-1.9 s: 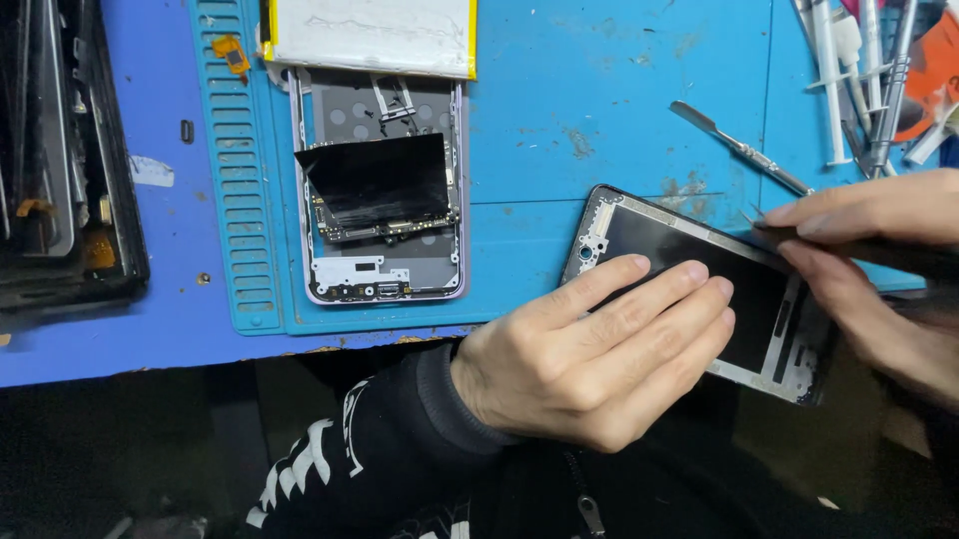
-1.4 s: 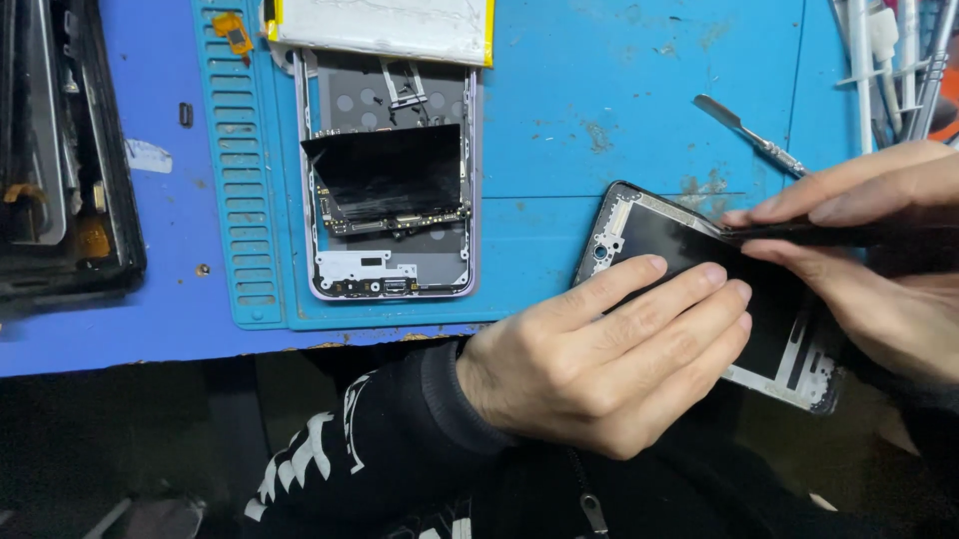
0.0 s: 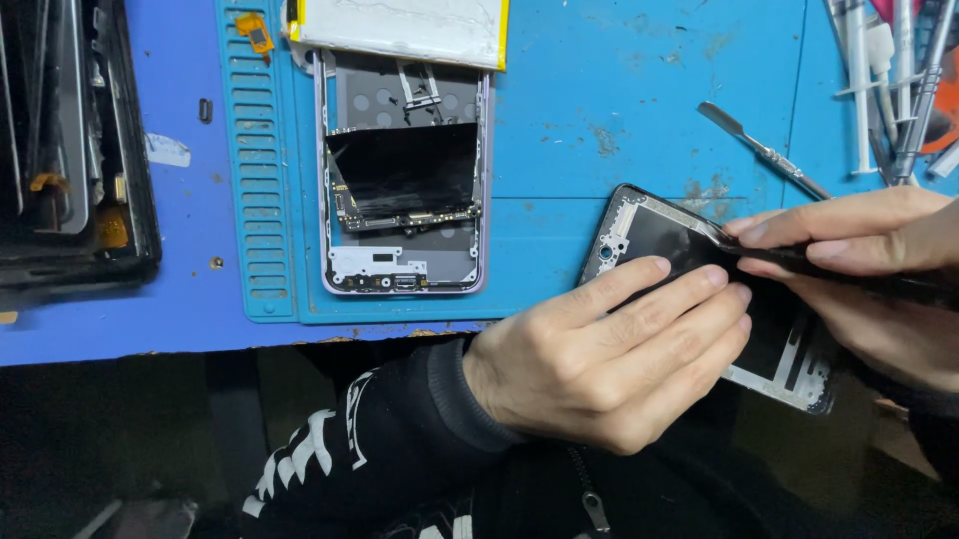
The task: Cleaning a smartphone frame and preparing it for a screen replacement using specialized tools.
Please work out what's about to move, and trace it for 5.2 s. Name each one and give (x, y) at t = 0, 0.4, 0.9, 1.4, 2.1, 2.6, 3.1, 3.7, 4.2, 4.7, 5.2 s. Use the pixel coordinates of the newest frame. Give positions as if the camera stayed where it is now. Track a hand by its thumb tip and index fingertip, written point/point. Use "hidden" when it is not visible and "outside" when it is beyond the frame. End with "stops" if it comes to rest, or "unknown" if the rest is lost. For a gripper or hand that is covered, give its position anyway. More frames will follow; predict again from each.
black and silver phone frame: (713, 299) (717, 297) (719, 299) (718, 305) (704, 303) (708, 303) (708, 301) (700, 307) (698, 307) (701, 308) (734, 310)
black curved tweezers: (854, 277) (870, 289) (871, 303) (843, 269) (829, 238) (827, 244) (820, 221) (786, 205) (783, 211) (801, 205) (936, 222)
left hand: (695, 342)/(737, 310) (714, 342)/(738, 312) (713, 344)/(741, 316) (708, 345)/(740, 315) (696, 355)/(723, 319) (683, 353)/(725, 318) (689, 352)/(726, 319) (687, 359)/(715, 324) (686, 358)/(713, 323) (688, 360)/(719, 325) (744, 373)/(744, 348)
right hand: (760, 250)/(773, 252) (794, 276)/(800, 253) (838, 273)/(808, 247) (735, 245)/(737, 231) (714, 226)/(737, 199) (707, 230)/(775, 187) (708, 217)/(774, 177) (697, 204)/(730, 166) (691, 215)/(730, 171) (720, 206)/(737, 171) (956, 219)/(921, 235)

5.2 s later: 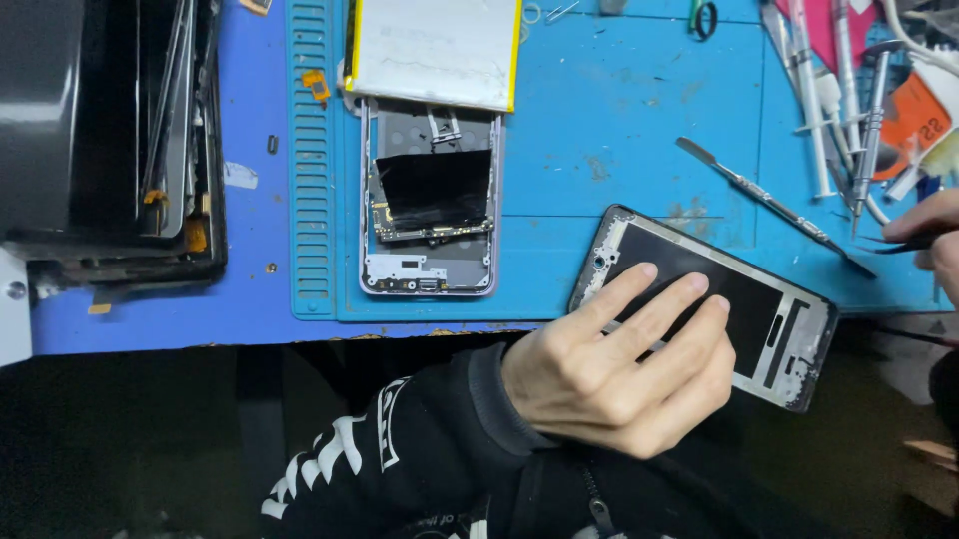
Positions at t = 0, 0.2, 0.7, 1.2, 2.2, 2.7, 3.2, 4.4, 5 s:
black and silver phone frame: (703, 308) (737, 348) (678, 337) (660, 335) (658, 331) (663, 333) (660, 331) (661, 335) (657, 341)
black curved tweezers: (917, 244) (926, 237) (912, 232) (829, 265) (769, 323) (850, 250) (820, 297) (856, 314) (868, 245)
left hand: (713, 362)/(713, 341) (731, 392)/(758, 394) (672, 396)/(689, 377) (658, 372)/(685, 336) (658, 370)/(679, 337) (658, 371)/(684, 338) (658, 365)/(683, 338) (653, 375)/(685, 336) (642, 367)/(683, 324)
right hand: (934, 240)/(905, 256) (958, 228)/(880, 227) (832, 224)/(891, 192) (758, 236)/(792, 216) (744, 287)/(731, 255) (796, 237)/(840, 220) (749, 249)/(760, 232) (789, 309)/(800, 278) (814, 237)/(824, 224)

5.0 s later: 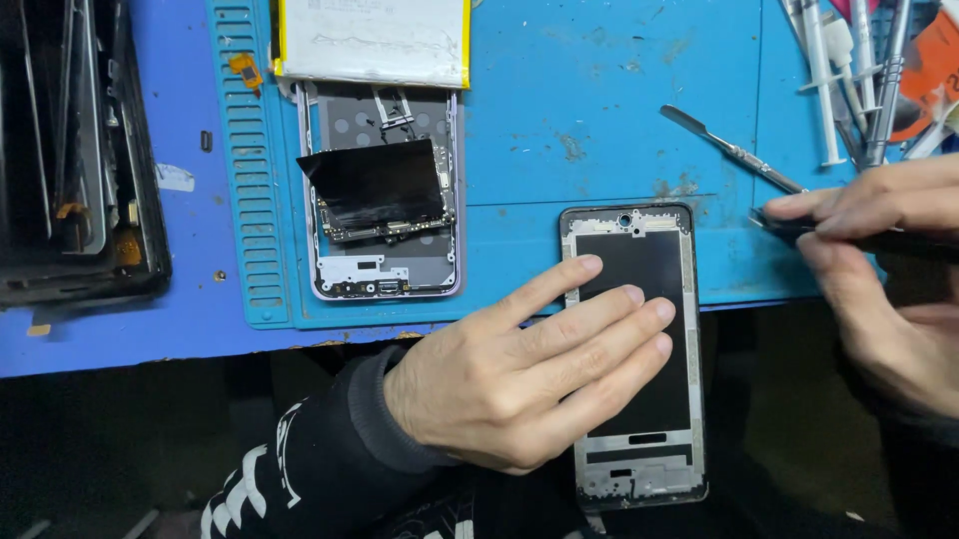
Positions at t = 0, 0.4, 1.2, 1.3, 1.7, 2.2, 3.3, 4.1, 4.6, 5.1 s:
black curved tweezers: (877, 240) (854, 226) (806, 221) (806, 216) (801, 217) (801, 216) (790, 208) (915, 88) (801, 143) (801, 143)
double-ended metal spatula: (773, 175) (773, 175) (773, 175) (773, 175) (773, 175) (773, 175) (773, 175) (773, 175) (789, 187) (620, 428)
left hand: (618, 382)/(662, 335) (628, 358)/(667, 329) (611, 374)/(649, 336) (610, 376)/(646, 337) (606, 381)/(646, 338) (608, 374)/(645, 337) (610, 374)/(643, 338) (613, 385)/(648, 344) (609, 394)/(655, 348) (608, 397)/(650, 345)
right hand: (815, 230)/(827, 216) (809, 223)/(821, 211) (738, 212)/(774, 192) (743, 210)/(771, 195) (743, 208)/(764, 199) (740, 203)/(766, 198) (730, 200)/(764, 189) (869, 187)/(876, 151) (810, 220)/(819, 192) (763, 244)/(773, 246)

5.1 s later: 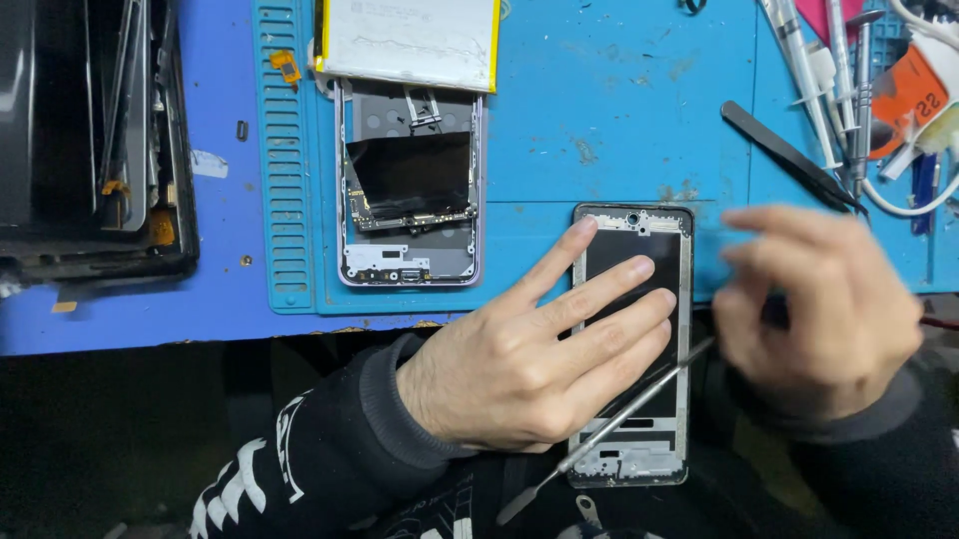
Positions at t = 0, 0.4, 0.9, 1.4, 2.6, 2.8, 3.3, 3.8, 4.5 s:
double-ended metal spatula: (629, 410) (539, 453) (605, 431) (860, 197) (813, 286) (819, 286) (782, 263) (816, 283) (823, 280)
left hand: (620, 379)/(658, 331) (631, 370)/(664, 333) (616, 386)/(662, 332) (621, 365)/(654, 325) (623, 353)/(646, 320) (625, 353)/(647, 318) (620, 357)/(648, 322) stops
right hand: (754, 245)/(763, 246) (757, 385)/(756, 361) (690, 476)/(625, 411) (809, 192)/(824, 178) (769, 257)/(745, 242) (780, 256)/(742, 236) (728, 240)/(738, 230) (767, 239)/(761, 242) (772, 259)/(749, 248)

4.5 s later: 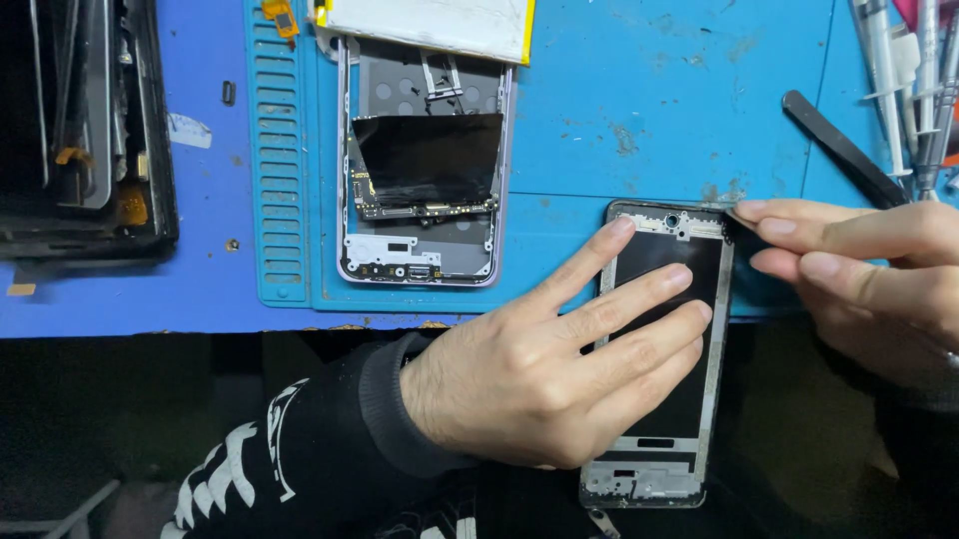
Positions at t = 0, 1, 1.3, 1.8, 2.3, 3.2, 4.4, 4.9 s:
double-ended metal spatula: (866, 296) (843, 306) (837, 302) (838, 305) (858, 294) (831, 302) (838, 298) (847, 294)
right hand: (808, 266)/(786, 253) (785, 277)/(789, 259) (771, 266)/(781, 247) (798, 274)/(759, 248) (790, 247)/(813, 248) (769, 269)/(775, 252) (795, 273)/(778, 266) (771, 248)/(783, 253)

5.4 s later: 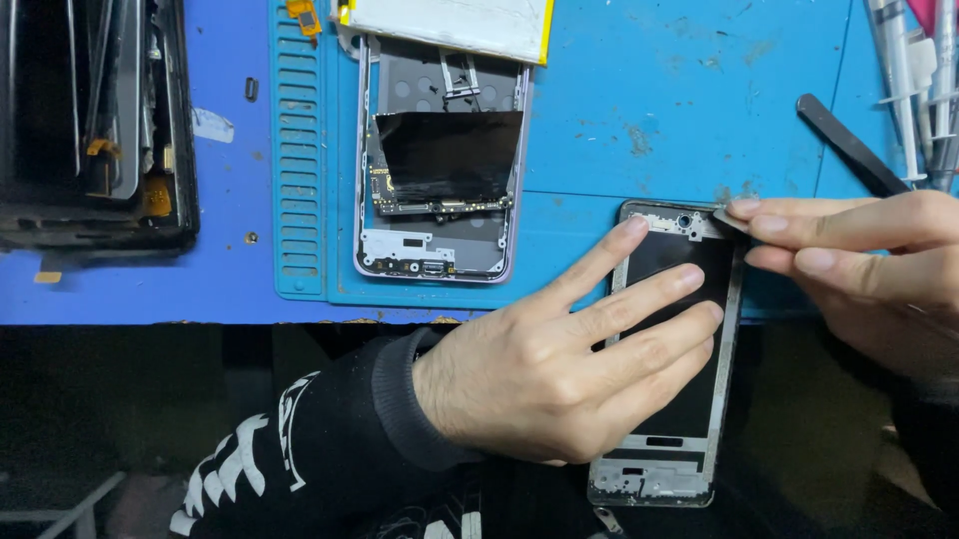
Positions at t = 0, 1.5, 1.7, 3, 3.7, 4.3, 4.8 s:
double-ended metal spatula: (862, 290) (823, 291) (842, 291) (830, 285) (843, 281) (847, 283) (808, 291)
right hand: (774, 251)/(818, 245) (765, 266)/(761, 244) (763, 258)/(768, 247) (730, 236)/(772, 240) (741, 230)/(790, 227) (753, 238)/(793, 237) (733, 249)/(743, 239)

